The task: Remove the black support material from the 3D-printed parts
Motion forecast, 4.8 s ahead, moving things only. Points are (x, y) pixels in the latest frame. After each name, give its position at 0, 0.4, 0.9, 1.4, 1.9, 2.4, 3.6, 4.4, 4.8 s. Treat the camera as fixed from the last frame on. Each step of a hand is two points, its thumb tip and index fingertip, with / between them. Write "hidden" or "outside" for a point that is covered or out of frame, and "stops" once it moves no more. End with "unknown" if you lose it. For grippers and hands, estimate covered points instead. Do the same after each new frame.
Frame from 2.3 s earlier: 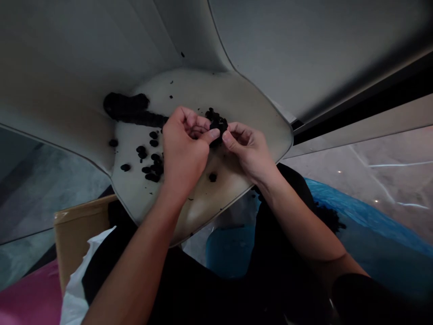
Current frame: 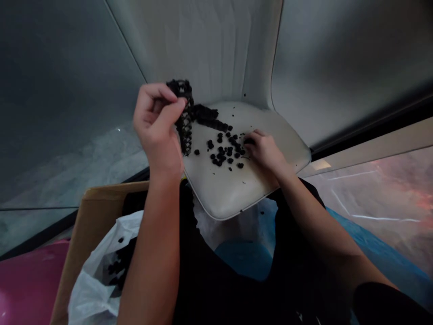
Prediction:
perforated black scrap strip: (185, 107) (171, 114) (179, 113) (189, 106) (188, 108) (190, 106) (196, 105) (189, 104) (191, 105)
left hand: (189, 101)/(177, 112) (171, 110)/(163, 116) (180, 107)/(172, 107) (189, 102)/(181, 106) (188, 103)/(179, 105) (192, 102)/(183, 104) (195, 109)/(191, 105) (189, 102)/(184, 103) (189, 102)/(184, 102)
right hand: (247, 146)/(243, 146) (225, 148)/(221, 144) (255, 139)/(252, 140) (236, 151)/(229, 154) (228, 153)/(227, 155) (227, 152)/(227, 151) (250, 161)/(249, 162) (241, 175)/(233, 178) (233, 171)/(227, 177)

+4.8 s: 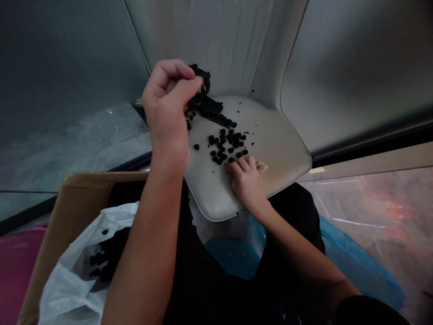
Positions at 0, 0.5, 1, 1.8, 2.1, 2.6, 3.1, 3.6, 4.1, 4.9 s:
perforated black scrap strip: (201, 86) (206, 88) (218, 89) (220, 91) (220, 90) (224, 89) (226, 90) (225, 91) (225, 90) (231, 87)
left hand: (197, 81)/(193, 79) (207, 84)/(199, 78) (218, 87)/(216, 83) (218, 90)/(220, 82) (220, 92)/(221, 82) (223, 86)/(229, 81) (225, 95)/(227, 83) (219, 95)/(222, 82) (220, 96)/(225, 84) (220, 81)/(237, 68)
right hand: (233, 168)/(226, 173) (262, 141)/(258, 145) (254, 140)/(248, 142) (251, 130)/(245, 131) (246, 128)/(242, 131) (257, 134)/(252, 137) (254, 137)/(248, 140) (246, 127)/(245, 133) (255, 127)/(252, 130) (252, 140)/(241, 131)

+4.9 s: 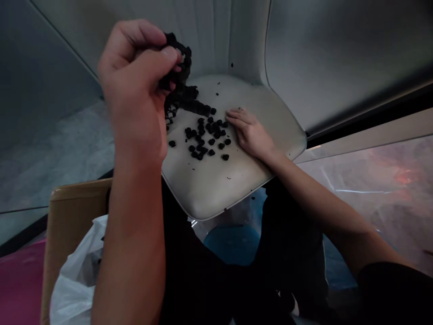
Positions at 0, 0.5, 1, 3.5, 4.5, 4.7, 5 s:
perforated black scrap strip: (179, 65) (267, 35) (270, 120) (278, 104) stops
long black strip of parts: (191, 101) (191, 101) (210, 106) (218, 99) (273, 122) (272, 122) (278, 123)
right hand: (235, 126)/(224, 118) (254, 125)/(235, 92) (273, 103)/(276, 96) (280, 123)/(274, 135) (273, 131)/(289, 135) (268, 128)/(285, 129) (276, 122)/(291, 122)

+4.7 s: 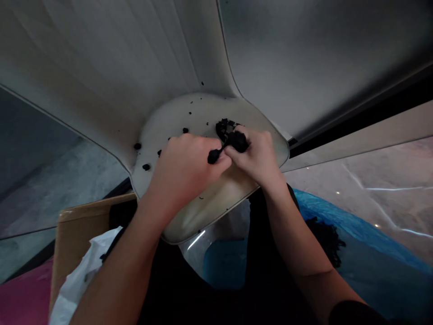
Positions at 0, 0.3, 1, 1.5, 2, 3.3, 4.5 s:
long black strip of parts: (224, 146) (234, 145) (269, 150) (248, 144) (235, 150) hidden (160, 119)
short black strip of parts: hidden hidden hidden hidden hidden (214, 225) (222, 139)
left hand: (218, 155)/(205, 170) (225, 155)/(216, 171) (270, 180)/(260, 194) (235, 153)/(222, 170) (228, 156)/(218, 165) unknown
right hand: (230, 149)/(244, 151) (241, 140)/(250, 142) (268, 105)/(276, 134) (240, 129)/(253, 138) (235, 154)/(231, 151) (195, 277)/(202, 272) (229, 127)/(226, 137)

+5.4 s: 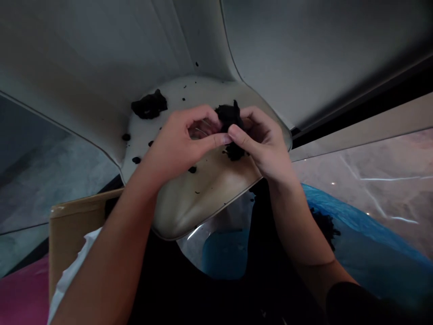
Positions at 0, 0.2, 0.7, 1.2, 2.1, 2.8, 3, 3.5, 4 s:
short black strip of parts: (231, 126) (227, 123) (230, 139) (273, 135) (233, 144) (263, 139) (249, 141) (244, 143) (247, 144)
left hand: (242, 136)/(222, 138) (240, 143)/(221, 125) (236, 145)/(225, 143) (196, 134)/(205, 133) (233, 145)/(224, 148) (224, 163)/(228, 157) (226, 155)/(225, 150) (223, 155)/(218, 148) (226, 151)/(220, 146)
right hand: (228, 123)/(230, 126) (226, 124)/(226, 131) (223, 145)/(231, 156) (255, 139)/(262, 150) (216, 136)/(220, 146) (193, 131)/(204, 116) (222, 142)/(228, 146) (215, 149)/(218, 143) (221, 143)/(224, 148)

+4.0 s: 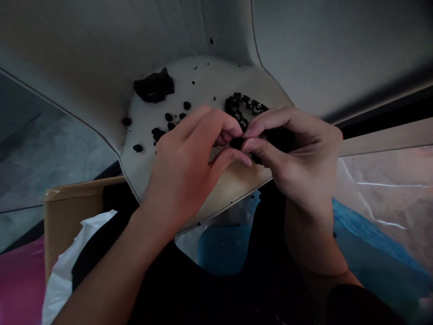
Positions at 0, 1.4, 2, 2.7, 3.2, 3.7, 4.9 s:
short black strip of parts: (277, 141) (276, 148) (263, 139) (267, 136) (290, 122) (269, 125) (255, 127)
small round black part: (237, 143) (236, 128) (227, 131) (234, 134) (181, 107) (185, 136) hidden
left hand: (247, 147)/(241, 141) (231, 123)/(241, 118) (238, 130)/(239, 125) (245, 135)/(248, 133) (189, 105)/(195, 93) (187, 144)/(188, 138) (253, 126)/(245, 116)
right hand: (243, 136)/(249, 143) (240, 141)/(238, 132) (239, 136)/(234, 132) (237, 125)/(241, 134) (263, 110)/(263, 115) (252, 120)/(248, 111) (242, 138)/(252, 125)

